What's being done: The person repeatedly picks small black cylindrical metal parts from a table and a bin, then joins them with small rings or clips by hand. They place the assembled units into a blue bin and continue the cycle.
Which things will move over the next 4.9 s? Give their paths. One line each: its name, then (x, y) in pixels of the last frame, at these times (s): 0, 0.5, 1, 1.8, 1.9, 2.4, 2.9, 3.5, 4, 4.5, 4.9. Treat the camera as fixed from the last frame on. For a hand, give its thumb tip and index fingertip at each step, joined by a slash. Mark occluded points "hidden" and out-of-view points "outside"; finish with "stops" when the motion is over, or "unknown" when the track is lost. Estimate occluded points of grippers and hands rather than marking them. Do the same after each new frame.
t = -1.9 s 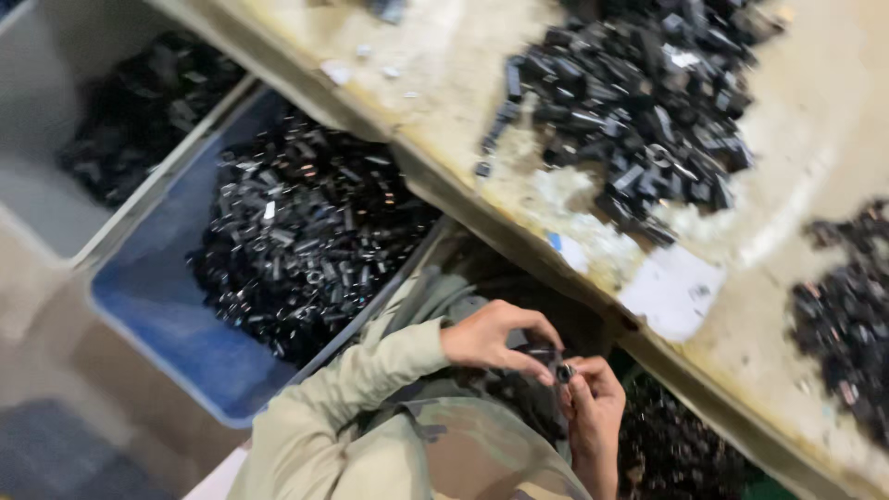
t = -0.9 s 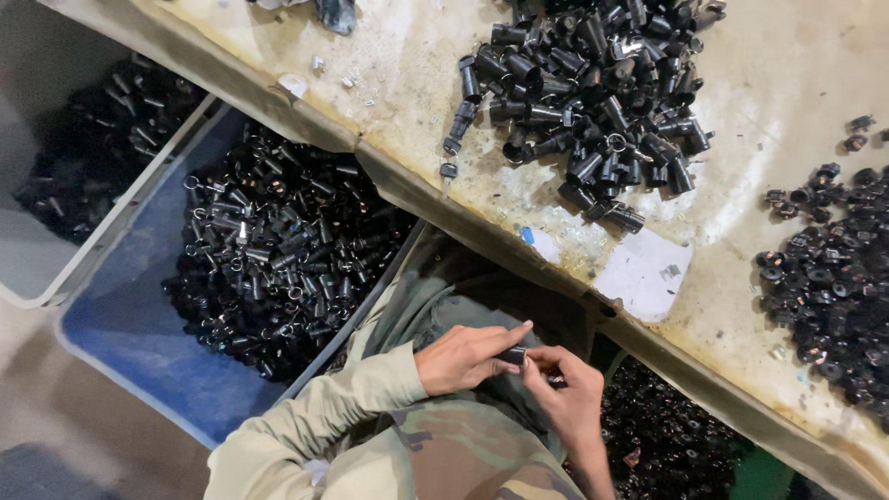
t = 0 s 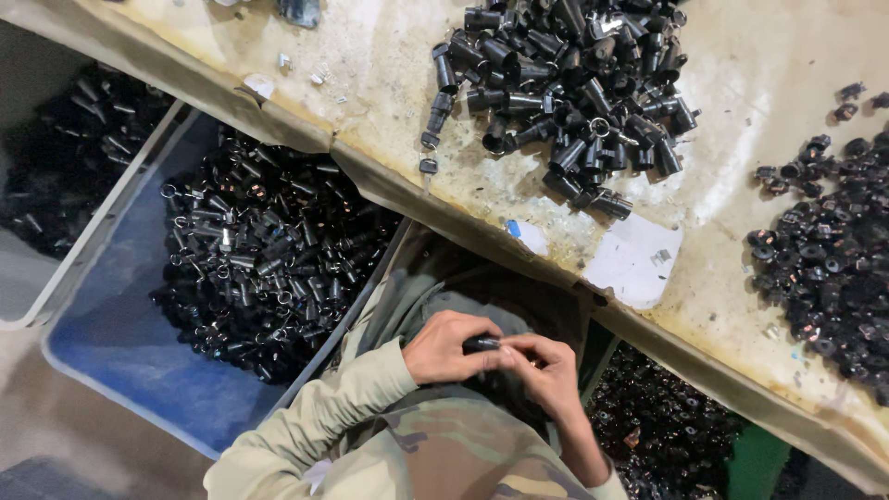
black cylindrical lock housing: (439, 114) (439, 114) (466, 199) (504, 320) (500, 333) (485, 317) hidden hidden hidden hidden hidden
black cylindrical lock housing: hidden hidden hidden hidden hidden (507, 127) (507, 127) (488, 156) (507, 329) (500, 339) (392, 256)
small black round insert: hidden (533, 350) (539, 325) (526, 313) (518, 327) (497, 320) hidden hidden hidden hidden hidden
small black round insert: hidden hidden hidden hidden hidden hidden (517, 317) (517, 350) (528, 338) (510, 342) hidden
left hand: (503, 361)/(500, 335) (339, 240)/(317, 226) (477, 103)/(448, 69) (503, 337)/(531, 292) (496, 345)/(522, 300) (481, 334)/(495, 302) (452, 203)/(451, 181) (510, 185)/(505, 139) (504, 354)/(529, 319) (487, 350)/(523, 316) (410, 259)/(407, 235)
right hand: (506, 352)/(504, 342) (544, 339)/(520, 339) (544, 318)/(533, 307) (530, 319)/(532, 309) (516, 333)/(520, 322) (507, 321)/(498, 313) (528, 320)/(511, 311) (519, 360)/(515, 340) (523, 339)/(534, 336) (513, 347)/(516, 340) (518, 356)/(513, 337)

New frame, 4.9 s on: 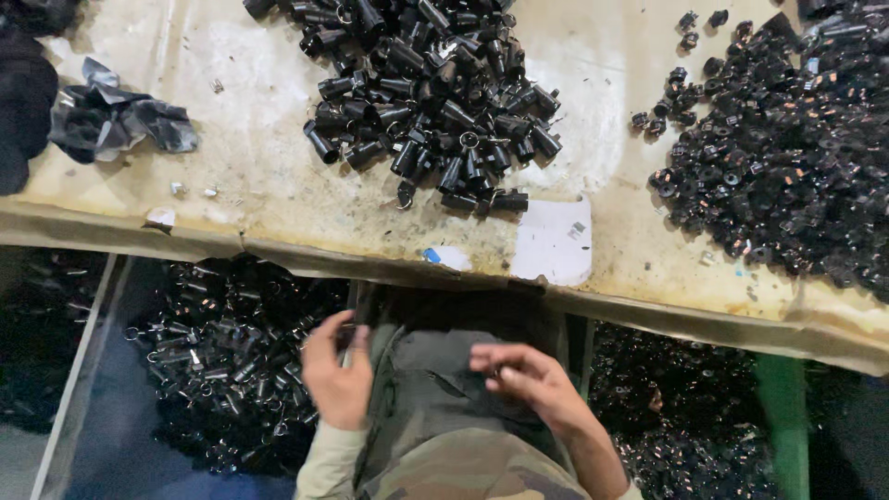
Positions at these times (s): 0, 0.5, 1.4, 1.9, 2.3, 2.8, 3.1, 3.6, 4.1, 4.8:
black cylindrical lock housing: (460, 203) (463, 258) (469, 350) (469, 379) hidden hidden hidden hidden hidden hidden
pile of black cylindrical housings: (424, 83) (424, 83) (424, 83) (424, 83) (424, 83) (424, 83) (400, 59) (399, 63) (402, 72) (405, 88)
small black round insert: (497, 369) (491, 382) (488, 345) (487, 377) hidden hidden hidden hidden hidden hidden
left hand: (365, 330)/(351, 310) (454, 204)/(462, 175) (476, 371)/(484, 313) (476, 394)/(484, 337) (312, 336)/(286, 315) (574, 147)/(577, 90) (539, 97)/(517, 36) (492, 127)/(509, 81) (523, 184)/(536, 147) (353, 70)/(338, 49)
right hand: (508, 380)/(497, 364) (494, 394)/(488, 373) (492, 351)/(498, 346) (488, 372)/(487, 371) (617, 369)/(635, 363) (585, 404)/(615, 416) (583, 400)/(606, 399) (618, 384)/(609, 380) (648, 384)/(640, 359) (624, 388)/(611, 366)

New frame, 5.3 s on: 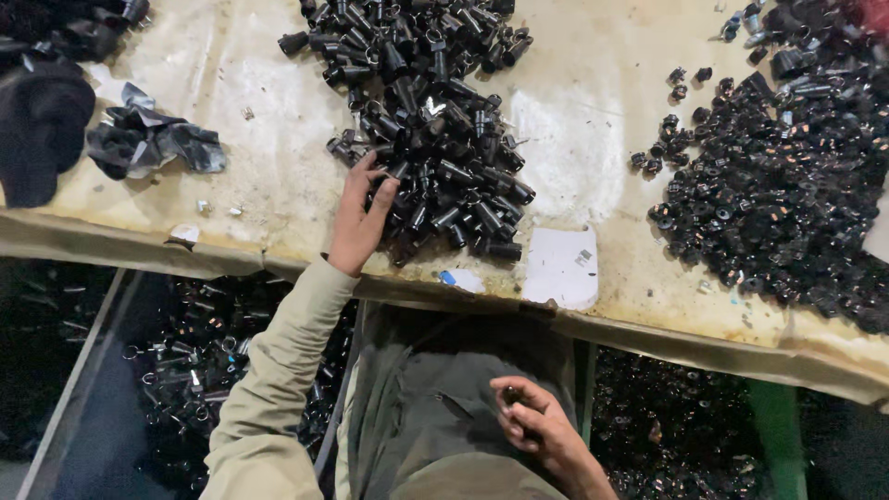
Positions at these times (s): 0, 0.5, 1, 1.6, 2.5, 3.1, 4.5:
black cylindrical lock housing: (378, 181) (493, 361) (490, 390) hidden hidden hidden hidden
black cylindrical lock housing: hidden (365, 213) (365, 213) (365, 213) (485, 366) (482, 390) hidden
black cylindrical lock housing: hidden hidden (381, 210) (381, 210) (381, 210) (381, 210) (473, 362)
small black round insert: hidden hidden hidden (530, 398) (520, 382) (504, 389) hidden
left hand: (393, 183)/(388, 171) (505, 379)/(521, 328) (486, 407)/(494, 349) (351, 330)/(340, 318) (486, 381)/(499, 341) (486, 410)/(492, 355) (493, 386)/(493, 343)
right hand: (519, 408)/(500, 390) (532, 400)/(523, 393) (508, 392)/(507, 381) (539, 370)/(508, 378) (522, 387)/(521, 377) (505, 394)/(502, 389) (521, 389)/(520, 377)

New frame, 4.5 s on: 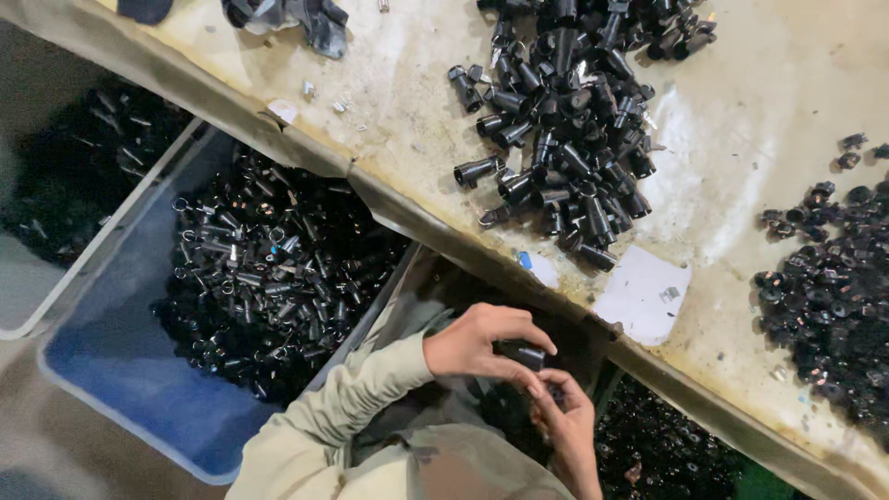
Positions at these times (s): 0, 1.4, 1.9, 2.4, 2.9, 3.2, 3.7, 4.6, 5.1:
black cylindrical lock housing: (475, 172) (475, 172) (471, 167) (531, 371) (524, 391) (432, 310) hidden hidden hidden
black cylindrical lock housing: hidden hidden hidden (509, 192) (509, 192) (509, 192) (511, 257) (514, 368) (516, 388)
small black round insert: hidden (536, 395) (551, 405) (546, 389) (523, 401) hidden hidden hidden hidden
small black round insert: hidden hidden hidden hidden hidden hidden (529, 393) (533, 373) (530, 391)
left hand: (528, 384)/(546, 345) (391, 264)/(378, 244) (467, 181)/(454, 153) (517, 396)/(550, 350) (506, 418)/(540, 371) (437, 312)/(433, 290) (516, 198)/(498, 165) (508, 391)/(532, 339) (514, 409)/(531, 367)
right hand: (535, 389)/(537, 377) (554, 386)/(539, 364) (546, 406)/(549, 378) (543, 387)/(548, 382) (524, 403)/(527, 399) (528, 398)/(519, 379) (545, 390)/(524, 377) (536, 380)/(538, 368) (527, 386)/(526, 379)

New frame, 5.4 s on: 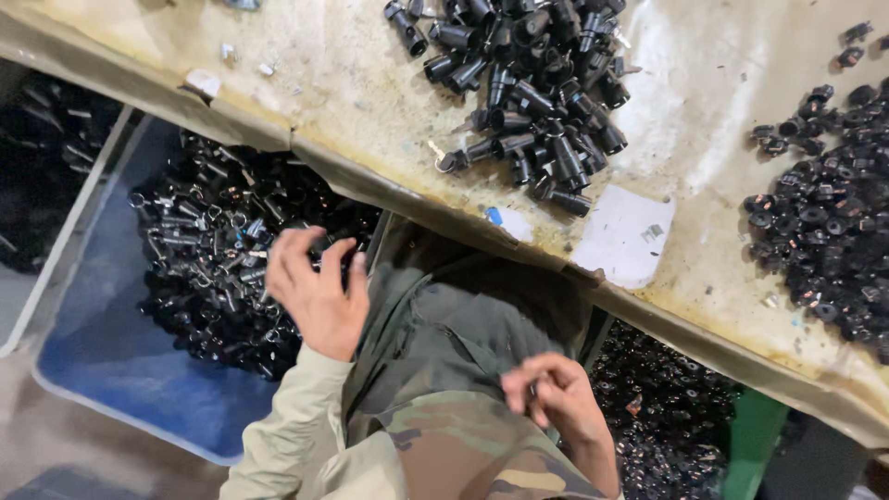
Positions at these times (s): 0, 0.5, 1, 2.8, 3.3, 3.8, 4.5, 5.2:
black cylindrical lock housing: (442, 65) (479, 186) (519, 316) hidden hidden hidden hidden hidden
pile of black cylindrical housings: (535, 83) (535, 83) (535, 83) hidden (512, 53) (514, 25) (539, 68) (542, 19)
small black round insert: (533, 385) (520, 344) (510, 343) hidden hidden hidden hidden hidden
left hand: (369, 254)/(353, 239) (450, 70)/(435, 42) (507, 324)/(541, 298) unknown
right hand: (537, 370)/(521, 363) (522, 356)/(519, 332) (517, 349)/(515, 335) unknown

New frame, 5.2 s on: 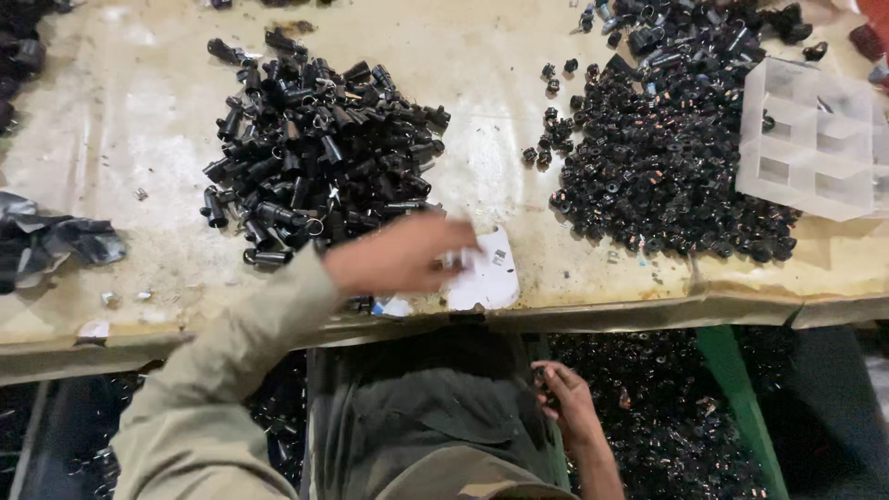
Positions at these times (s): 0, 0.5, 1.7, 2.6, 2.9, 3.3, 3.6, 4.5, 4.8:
left hand: (456, 278)/(475, 264) (439, 432)/(449, 407) (464, 381)/(457, 381) (459, 385)/(469, 370) (411, 401)/(403, 400) (438, 375)/(435, 364) (412, 373)/(410, 367) (450, 395)/(440, 381) (440, 378)/(444, 327)
right hand: (543, 365)/(532, 363) (505, 359)/(499, 358) (526, 223)/(544, 204) (468, 368)/(462, 347) (451, 359)/(447, 338) (452, 349)/(453, 332) (445, 349)/(449, 332) (453, 336)/(454, 322) (458, 335)/(454, 322)

